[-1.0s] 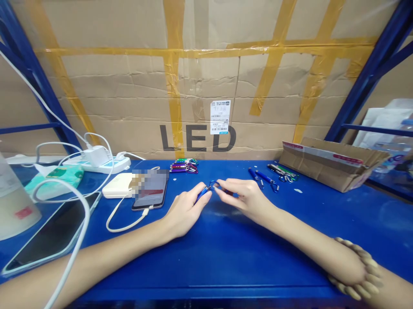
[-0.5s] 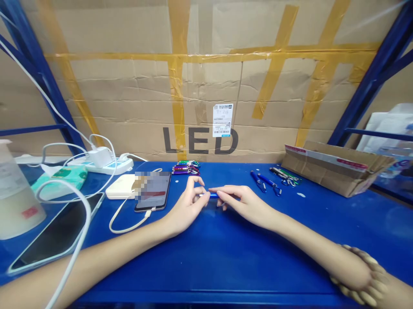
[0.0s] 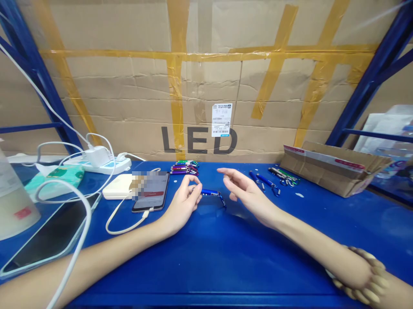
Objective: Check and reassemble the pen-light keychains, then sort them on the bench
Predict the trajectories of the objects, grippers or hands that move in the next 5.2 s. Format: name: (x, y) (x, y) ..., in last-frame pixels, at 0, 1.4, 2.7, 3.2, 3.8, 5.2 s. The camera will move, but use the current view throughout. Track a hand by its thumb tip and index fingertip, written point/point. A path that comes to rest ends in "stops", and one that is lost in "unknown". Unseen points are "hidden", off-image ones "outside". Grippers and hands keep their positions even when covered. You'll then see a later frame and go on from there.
blue pen-light keychain: (208, 192) (212, 197) (211, 205) (215, 201) stops
left hand: (204, 182)/(200, 186) (204, 181)/(201, 188) (188, 176)/(196, 180) (190, 176)/(196, 179) (192, 176)/(197, 180) (195, 179)/(201, 183)
right hand: (224, 178)/(216, 171) (213, 198)/(204, 202) (212, 205)/(200, 203) (211, 207)/(204, 201) (211, 204)/(205, 201) (210, 207)/(208, 203)

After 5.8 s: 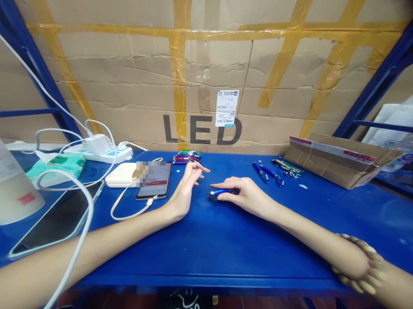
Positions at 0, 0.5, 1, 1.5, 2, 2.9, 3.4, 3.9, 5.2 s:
blue pen-light keychain: (222, 191) (220, 191) (254, 166) (280, 161) (280, 164) (279, 168) stops
blue pen-light keychain: (270, 173) (270, 173) (270, 173) (270, 173) (273, 167) (213, 179) (214, 182) (218, 187) (226, 184)
blue pen-light keychain: (260, 172) (260, 172) (260, 172) (260, 172) (260, 172) (265, 170) (267, 169) (277, 171) (277, 171)
left hand: (200, 168)/(205, 172) (198, 167)/(204, 171) (196, 165)/(204, 170) (199, 168)/(207, 173) (200, 168)/(207, 173) (212, 180)/(214, 174) (214, 183)/(215, 178) (220, 189)/(217, 187) (212, 182)/(219, 182)
right hand: (216, 196)/(209, 186) (215, 197)/(209, 191) (245, 163)/(243, 160) (272, 159)/(272, 162) (275, 169)/(275, 171) (231, 174)/(224, 166) (272, 173)/(268, 171) (219, 184)/(209, 191) (217, 189)/(222, 196)

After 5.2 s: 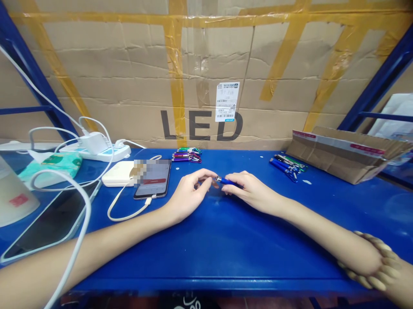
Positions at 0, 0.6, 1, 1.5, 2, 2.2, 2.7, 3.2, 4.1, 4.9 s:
blue pen-light keychain: (227, 181) (226, 186) (225, 188) (225, 188) (223, 188) (222, 189) (225, 193) (222, 190) (223, 193) (272, 163)
left hand: (213, 179)/(220, 179) (220, 181)/(214, 184) (220, 180)/(212, 200) (195, 161)/(203, 171) (195, 161)/(204, 172) (195, 162)/(204, 172) (196, 162)/(204, 172) (196, 162)/(204, 173) (196, 162)/(205, 173) (199, 166)/(205, 177)
right hand: (218, 186)/(223, 194) (217, 191)/(216, 192) (217, 195)/(212, 194) (216, 196)/(216, 196) (216, 194)/(211, 192) (216, 194)/(214, 198) (214, 202)/(219, 201) (216, 196)/(217, 200) (216, 199)/(216, 199) (274, 165)/(276, 164)

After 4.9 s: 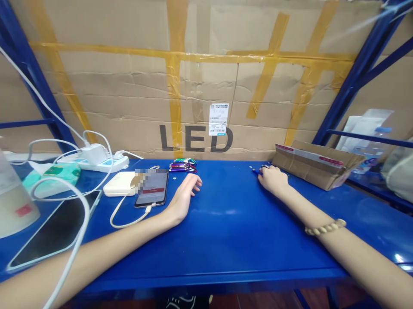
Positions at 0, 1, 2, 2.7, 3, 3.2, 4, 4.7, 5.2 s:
purple pen-light keychain: hidden (198, 182) (209, 185) (212, 185) (211, 186) (211, 188) (208, 193) (207, 193) (212, 187)
left hand: (196, 176)/(201, 185) (196, 183)/(197, 181) (202, 181)/(203, 184) (207, 185)/(210, 183) (188, 176)/(197, 177) (183, 173)/(193, 176) (189, 177)/(197, 184) (187, 175)/(201, 179) (188, 174)/(206, 181)
right hand: (261, 175)/(263, 173) (199, 187)/(199, 187) (205, 187)/(197, 184) (205, 187)/(198, 187) (204, 189)/(199, 189) (203, 191)/(199, 191) (200, 199)/(196, 196) (200, 200)/(195, 197) (202, 192)/(203, 190)

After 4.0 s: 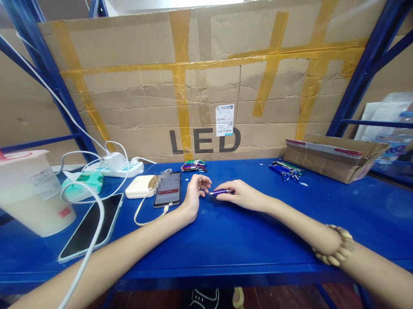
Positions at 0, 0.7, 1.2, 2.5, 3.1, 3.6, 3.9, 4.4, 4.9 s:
left hand: (202, 177)/(210, 183) (200, 175)/(213, 178) (201, 173)/(218, 179) (200, 173)/(213, 178) (199, 174)/(212, 179) (201, 175)/(214, 181) (201, 176)/(215, 181) (198, 174)/(214, 179) (198, 174)/(212, 178)
right hand: (214, 197)/(210, 195) (215, 198)/(209, 195) (215, 190)/(215, 188) (215, 191)/(213, 188) (216, 191)/(211, 188) (214, 196)/(212, 193) (213, 197)/(214, 194) (215, 194)/(211, 192) (219, 184)/(216, 190)

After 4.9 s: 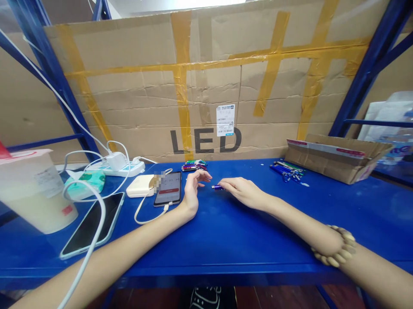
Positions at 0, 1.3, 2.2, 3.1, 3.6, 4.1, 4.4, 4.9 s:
purple pen-light keychain: (221, 187) (193, 168) hidden hidden hidden hidden hidden hidden
black pen-light keychain: hidden hidden (218, 185) (220, 189) (221, 189) (222, 190) stops
left hand: (197, 173)/(211, 178) (217, 188)/(217, 200) (215, 180)/(217, 184) (219, 180)/(218, 183) (211, 179)/(211, 180) (214, 183)/(213, 182) (215, 183)/(213, 183) (217, 184)/(217, 181)
right hand: (219, 183)/(216, 190) (196, 175)/(195, 172) (223, 183)/(220, 187) (217, 192)/(213, 198) (216, 196)/(216, 196) (216, 192)/(216, 194) (215, 195)/(219, 198) (215, 198)/(226, 207)

